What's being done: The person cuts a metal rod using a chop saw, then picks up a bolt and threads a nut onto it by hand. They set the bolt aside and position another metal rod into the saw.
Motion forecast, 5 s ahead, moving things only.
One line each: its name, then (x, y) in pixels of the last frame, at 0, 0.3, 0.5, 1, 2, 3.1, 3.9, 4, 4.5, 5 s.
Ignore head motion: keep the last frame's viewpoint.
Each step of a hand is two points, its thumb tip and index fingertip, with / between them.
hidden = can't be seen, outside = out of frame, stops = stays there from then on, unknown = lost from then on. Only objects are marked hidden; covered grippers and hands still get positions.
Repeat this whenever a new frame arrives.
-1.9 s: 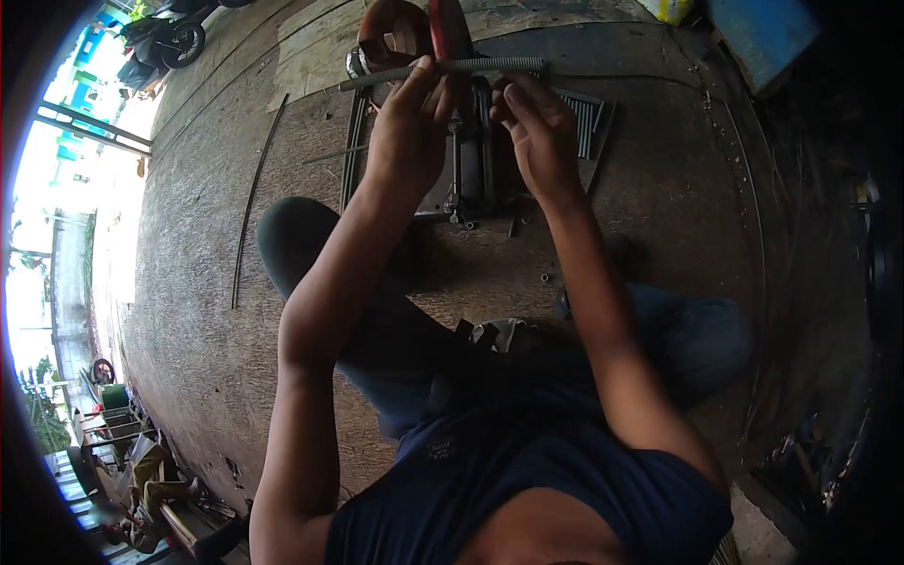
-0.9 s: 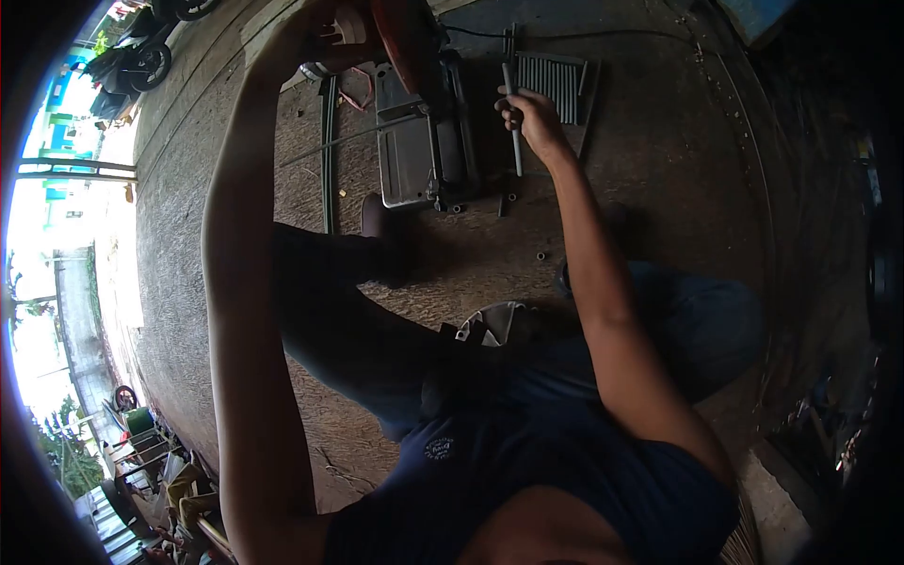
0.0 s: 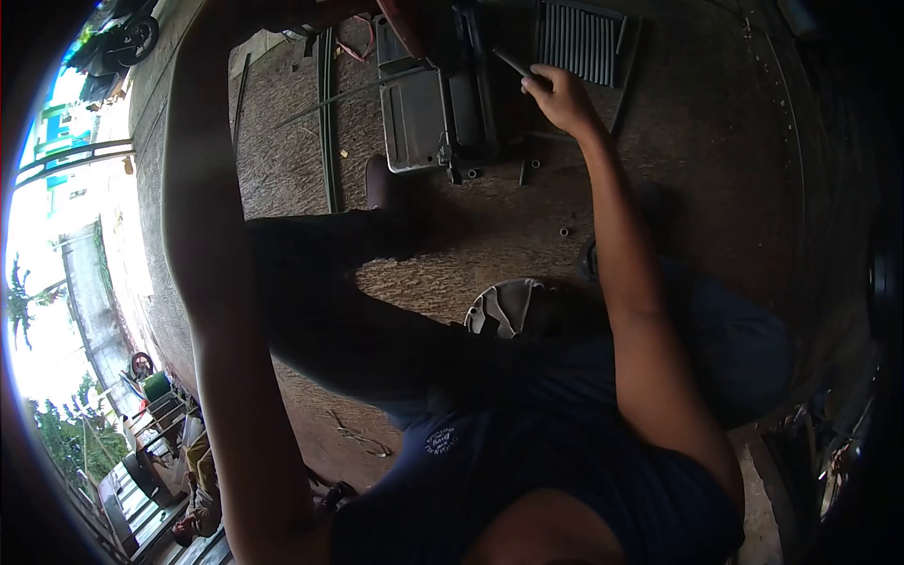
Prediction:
threaded steel rod: (540, 83) (532, 81) (526, 81) (507, 80) (507, 83) (502, 83) (508, 79) (507, 80) (501, 95) (498, 107)
right hand: (523, 78)/(526, 75) (515, 75)/(520, 64) (507, 74)/(511, 64) (488, 65)/(489, 64) (486, 76)/(482, 69) (483, 78)/(481, 66) (486, 73)/(489, 78) (483, 72)/(489, 69) (480, 87)/(482, 74) (477, 91)/(473, 90)

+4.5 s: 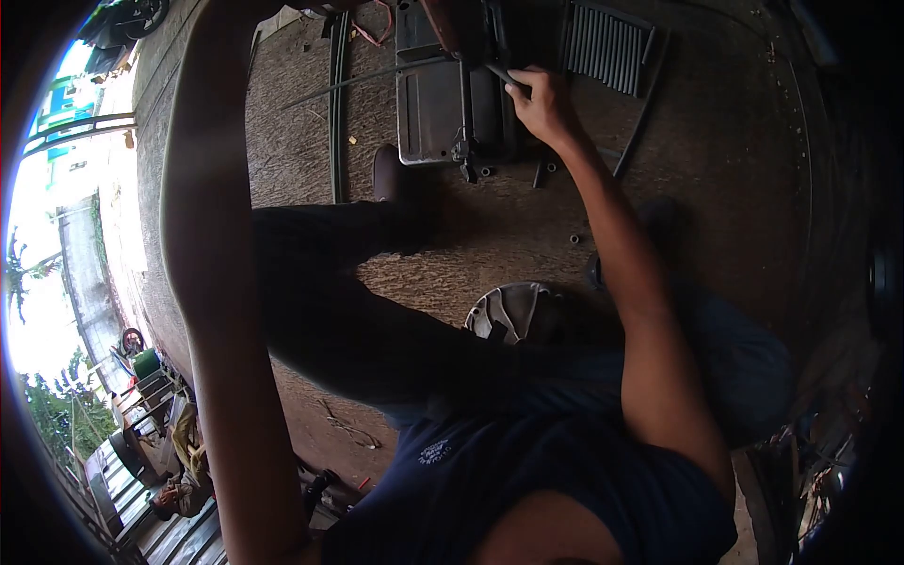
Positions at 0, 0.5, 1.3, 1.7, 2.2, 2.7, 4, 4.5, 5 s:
threaded steel rod: (530, 96) (526, 109) (533, 90) (531, 93) (531, 97) (532, 97) (529, 99) (521, 102) (505, 123)
right hand: (508, 85)/(511, 72) (506, 90)/(500, 88) (512, 80)/(514, 65) (508, 87)/(508, 73) (509, 85)/(505, 77) (508, 81)/(508, 69) (505, 83)/(501, 75) (497, 83)/(501, 69) (485, 94)/(495, 82)

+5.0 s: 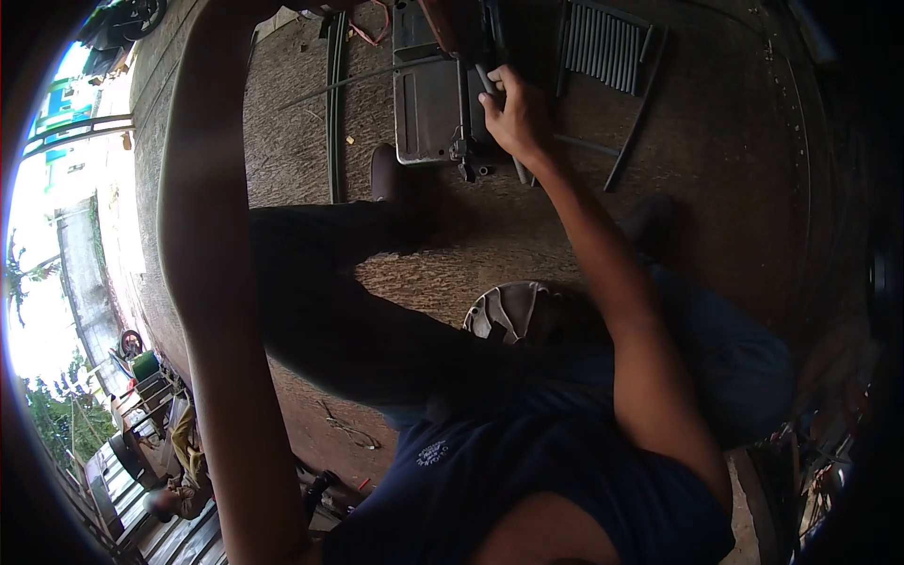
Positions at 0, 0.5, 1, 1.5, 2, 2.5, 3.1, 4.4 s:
threaded steel rod: (503, 121) (495, 126) (521, 113) (519, 117) (517, 115) (504, 125) (522, 114) (515, 119)
right hand: (483, 93)/(492, 80) (474, 96)/(485, 87) (502, 86)/(503, 79) (503, 93)/(497, 90) (496, 89)/(500, 80) (484, 100)/(492, 87) (506, 84)/(500, 76) (500, 85)/(495, 83)

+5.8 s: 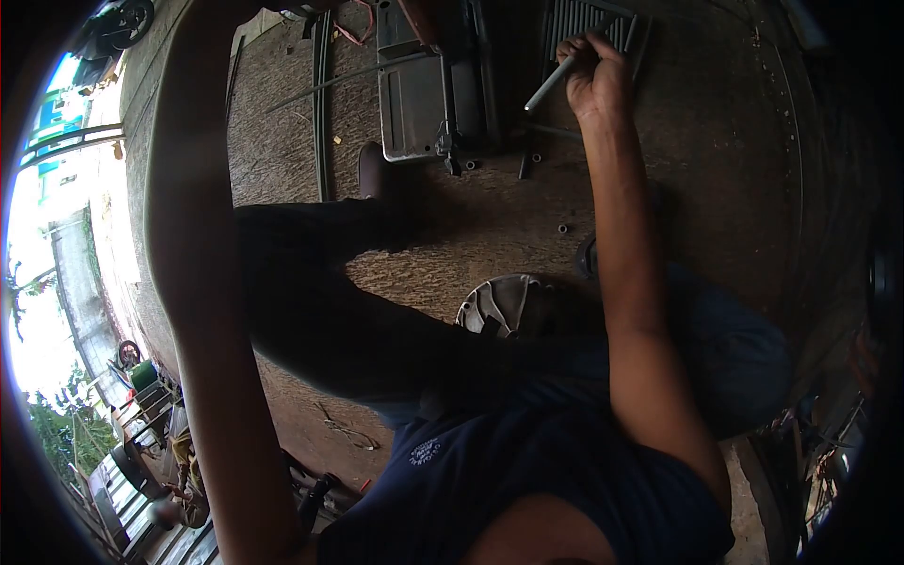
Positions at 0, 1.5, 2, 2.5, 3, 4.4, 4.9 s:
threaded steel rod: (562, 68) (626, 58) (553, 75) (495, 168) (476, 164) (288, 122) (294, 136)
red chop saw arm with blade guard: hidden outside (77, 147) stops
steel hex nut: hidden (541, 212) (541, 212) (541, 212) (542, 187) outside outside
right hand: (586, 32)/(592, 37) (634, 50)/(636, 34) (562, 92)/(573, 75) (557, 159)/(561, 146) (539, 161)/(543, 152) (491, 115)/(498, 41) (486, 81)/(522, 85)

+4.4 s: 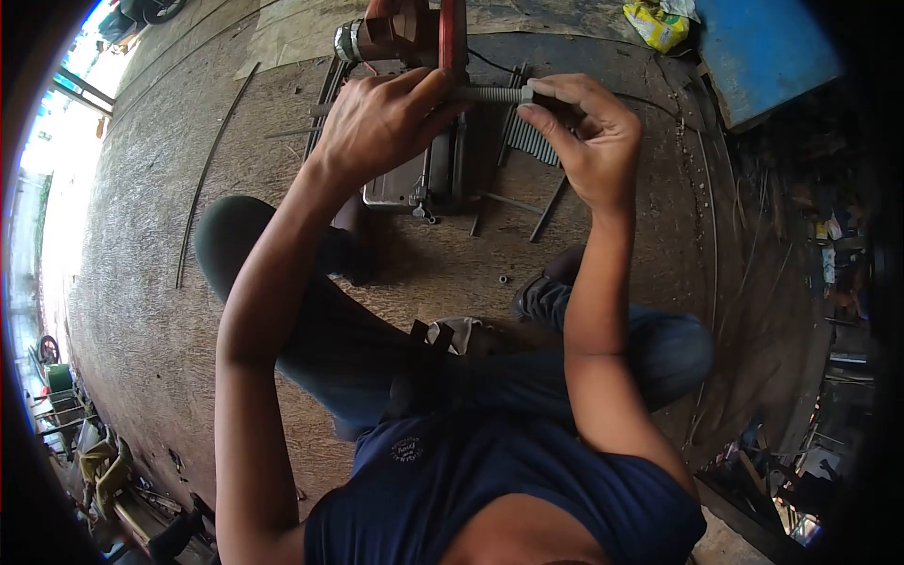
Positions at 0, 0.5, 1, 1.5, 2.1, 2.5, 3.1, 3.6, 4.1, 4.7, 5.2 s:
threaded steel rod: (424, 97) (426, 104) (438, 110) (431, 86) (433, 67) (424, 75) (425, 69) (423, 70) (429, 73) stops
steel hex nut: (527, 95) (530, 99) (536, 110) (530, 80) (531, 59) (519, 65) (515, 64) (509, 66) (515, 76) stops
left hand: (461, 110)/(444, 90) (461, 113)/(444, 104) (467, 119)/(452, 109) (460, 97)/(445, 87) (468, 79)/(447, 69) (465, 86)/(442, 78) (462, 81)/(440, 76) (467, 82)/(441, 80) (467, 86)/(447, 82) stops
right hand: (525, 112)/(533, 90) (529, 100)/(533, 108) (545, 88)/(543, 130) (528, 87)/(538, 75) (542, 81)/(542, 57) (523, 64)/(539, 60) (522, 70)/(526, 49) (518, 77)/(527, 55) (521, 59)/(529, 78) (518, 79)/(514, 43) (518, 75)/(517, 53)

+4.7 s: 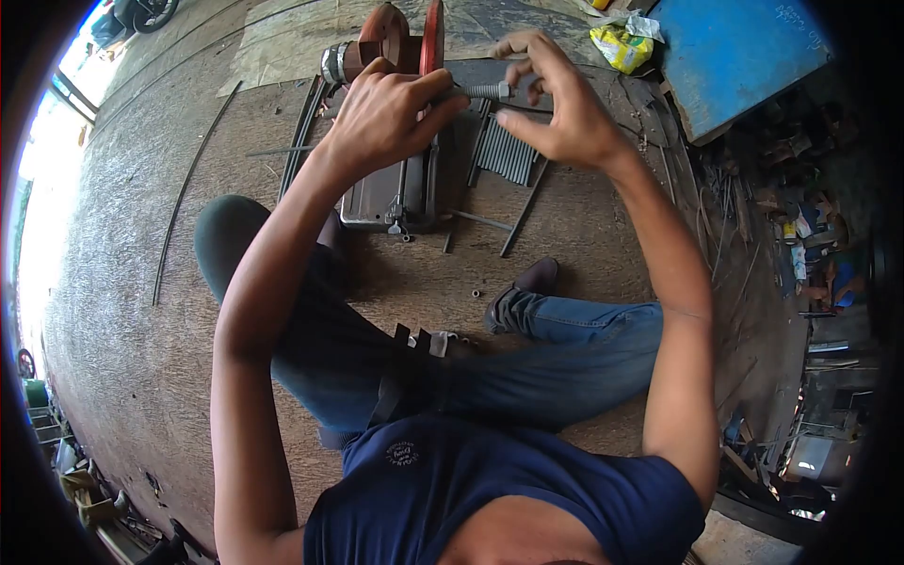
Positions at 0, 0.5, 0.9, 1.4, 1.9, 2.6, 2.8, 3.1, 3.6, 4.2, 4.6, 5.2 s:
threaded steel rod: (421, 93) (421, 93) (420, 96) (423, 100) (421, 97) (419, 101) (420, 98) (421, 97) (420, 97) (415, 83) (369, 31) (394, 54)
steel hex nut: (503, 90) (504, 91) (505, 94) (507, 99) (507, 94) (502, 99) (506, 94) (508, 95) (509, 96) (530, 77) (510, 85) (520, 74)
left hand: (450, 104)/(436, 102) (452, 103)/(435, 101) (458, 107)/(434, 102) (455, 111)/(436, 106) (453, 107)/(436, 102) (450, 110)/(434, 104) (451, 107)/(434, 101) (450, 108)/(435, 101) (451, 108)/(431, 105) (449, 90)/(430, 96) outside/(355, 6) (356, 26)/(362, 39)
right hand: (496, 98)/(493, 68) (496, 94)/(495, 76) (498, 106)/(505, 79) (499, 117)/(499, 95) (500, 98)/(500, 80) (501, 116)/(491, 86) (500, 102)/(499, 76) (499, 104)/(493, 76) (506, 99)/(498, 83) (538, 78)/(521, 68) (515, 90)/(506, 75) (515, 90)/(525, 67)

